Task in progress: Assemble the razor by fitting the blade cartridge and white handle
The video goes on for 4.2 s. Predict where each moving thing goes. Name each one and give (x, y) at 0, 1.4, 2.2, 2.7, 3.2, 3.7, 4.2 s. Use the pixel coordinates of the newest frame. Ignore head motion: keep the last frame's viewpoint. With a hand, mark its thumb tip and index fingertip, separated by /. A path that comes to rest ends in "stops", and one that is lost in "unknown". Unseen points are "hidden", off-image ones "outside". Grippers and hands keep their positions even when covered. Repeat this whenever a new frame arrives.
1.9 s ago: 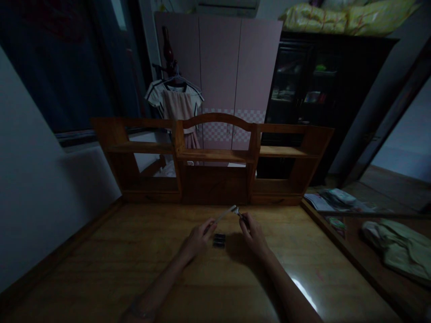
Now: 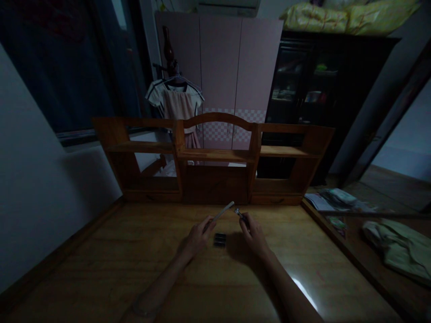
white-handled cleaning brush: (215, 217) (219, 219) (219, 218) (217, 219) (212, 218) (188, 250) (184, 259)
left hand: (215, 224)/(218, 222) (216, 225)/(219, 223) (215, 224)/(218, 223) (215, 223)/(218, 223) (210, 223)/(212, 222) (189, 247)/(186, 255) (190, 243)/(186, 249)

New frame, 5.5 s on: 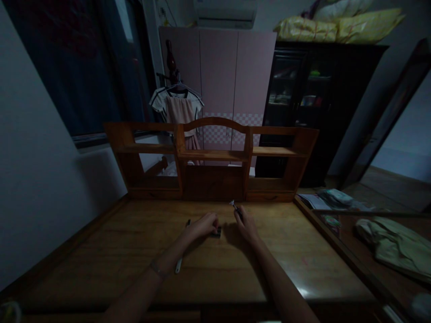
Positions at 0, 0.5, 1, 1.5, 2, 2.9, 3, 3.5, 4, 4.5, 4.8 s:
black and silver razor handle: (238, 212) (233, 213) (231, 213) (230, 218) (229, 219) (229, 220) (229, 220) (228, 221) (230, 221) stops
dark razor blade cartridge: (216, 231) (217, 213) (217, 211) (217, 214) (218, 217) stops
left hand: (215, 231)/(217, 228) (217, 213)/(217, 214) (216, 213)/(219, 213) (215, 216)/(218, 207) (217, 218)/(220, 212) (218, 219)/(221, 213) (218, 219)/(221, 213) (218, 219)/(221, 214) (218, 217)/(222, 213) stops
right hand: (237, 213)/(235, 212) (231, 215)/(231, 217) (228, 212)/(228, 221) (226, 215)/(230, 225) (225, 218)/(228, 226) (226, 218)/(228, 227) (226, 219)/(228, 227) (225, 221)/(225, 228) (227, 219)/(229, 228) stops

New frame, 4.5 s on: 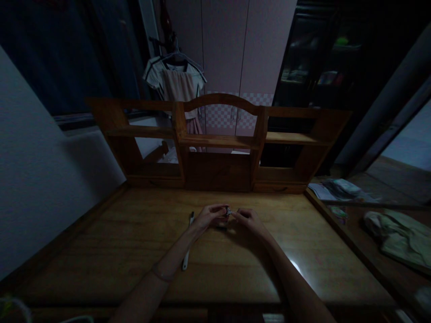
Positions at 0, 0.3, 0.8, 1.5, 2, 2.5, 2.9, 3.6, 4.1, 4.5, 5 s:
black and silver razor handle: (238, 215) (239, 214) (239, 215) (238, 215) (239, 216) (238, 213) (237, 212) (238, 213) (237, 216) (239, 216) (257, 207)
dark razor blade cartridge: (226, 211) (227, 212) (227, 213) (227, 213) (228, 213) (227, 211) (227, 210) (227, 210) (228, 213) (228, 213) (254, 192)
left hand: (226, 211)/(229, 205) (225, 212)/(229, 207) (226, 214)/(230, 208) (226, 212)/(229, 207) (226, 214)/(229, 208) (225, 211)/(229, 205) (226, 210)/(229, 205) (226, 212)/(229, 205) (227, 214)/(230, 208) (227, 214)/(230, 208) (194, 232)/(193, 229)
right hand: (235, 214)/(238, 222) (237, 214)/(240, 223) (236, 215)/(238, 224) (235, 215)/(237, 223) (235, 215)/(238, 224) (235, 213)/(237, 222) (235, 213)/(236, 220) (235, 213)/(237, 222) (234, 218)/(233, 223) (233, 219)/(235, 224) (252, 202)/(252, 202)

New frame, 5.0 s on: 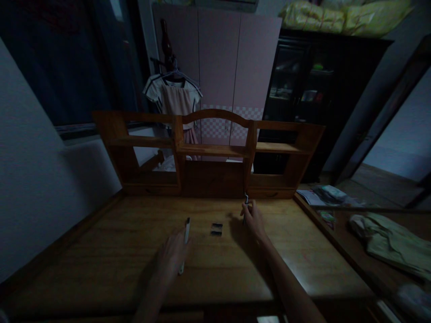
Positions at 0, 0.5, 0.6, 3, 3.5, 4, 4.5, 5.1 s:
white-handled cleaning brush: (185, 244) (212, 243) (223, 244) (297, 255) stops
black and silver razor handle: (248, 208) (283, 226) (297, 233) (313, 241) stops
dark razor blade cartridge: (246, 196) (275, 210) (288, 218) (305, 227) stops
clear tray of spare cartridges: (217, 229) (221, 229) (231, 232) hidden (296, 238) stops
left hand: (190, 236)/(189, 233) (212, 249)/(214, 247) (223, 250)/(226, 246) (196, 254)/(195, 263) (196, 256)/(195, 256) (197, 252)/(196, 261) (197, 255)/(195, 266) (235, 262)/(232, 275)
right hand: (245, 205)/(245, 205) (280, 224)/(280, 223) (293, 230)/(293, 230) (277, 256)/(274, 235) (262, 249)/(258, 252) (261, 251)/(259, 255) (264, 252)/(262, 260) (320, 246)/(313, 231)

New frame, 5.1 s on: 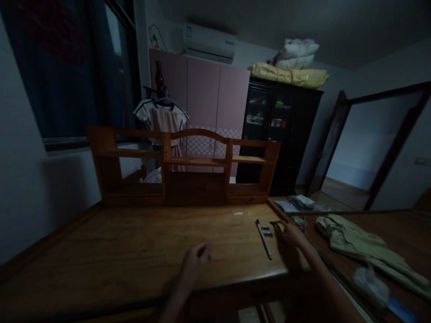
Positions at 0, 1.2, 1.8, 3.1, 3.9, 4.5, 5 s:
white-handled cleaning brush: (263, 239) (186, 238) (180, 237) stops
black and silver razor handle: (281, 230) (205, 228) (216, 224) (213, 223) (214, 227) (214, 223) (213, 216)
dark razor blade cartridge: (273, 223) (198, 223) (211, 215) (207, 214) (207, 216) (207, 217) (209, 209)
clear tray of spare cartridges: (267, 231) (195, 230) (198, 229) (201, 231) stops
left hand: (212, 243)/(210, 257) (189, 246)/(194, 239) (197, 238)/(202, 225) (198, 213)/(198, 217) (193, 217)/(193, 217) (189, 213)/(189, 214) (197, 209)/(201, 212)
right hand: (283, 233)/(279, 223) (206, 231)/(203, 229) (217, 223)/(215, 209) (215, 215)/(212, 214) (220, 214)/(218, 212) (212, 218)/(213, 217) (210, 216)/(210, 217)

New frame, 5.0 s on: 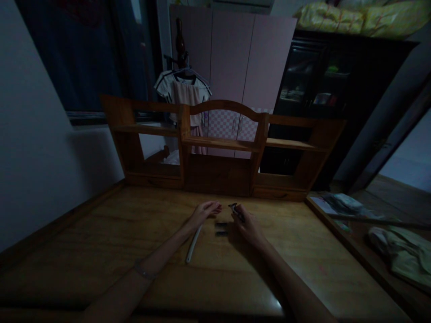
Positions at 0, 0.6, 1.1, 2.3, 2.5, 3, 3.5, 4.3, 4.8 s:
black and silver razor handle: (238, 214) (234, 222) (234, 222) (240, 214) stops
dark razor blade cartridge: (232, 205) (225, 217) (223, 216) (223, 211) (221, 213) (218, 212) stops
left hand: (217, 203)/(222, 206) (225, 216)/(228, 214) (223, 213)/(226, 214) (222, 214)/(223, 208) (222, 213)/(220, 209) (219, 208)/(218, 208) (219, 211)/(219, 204) (220, 211)/(222, 206) (219, 211)/(217, 205)
right hand: (234, 215)/(233, 215) (230, 221)/(227, 228) (230, 222)/(227, 227) (238, 213)/(236, 220) (240, 210)/(238, 217) stops

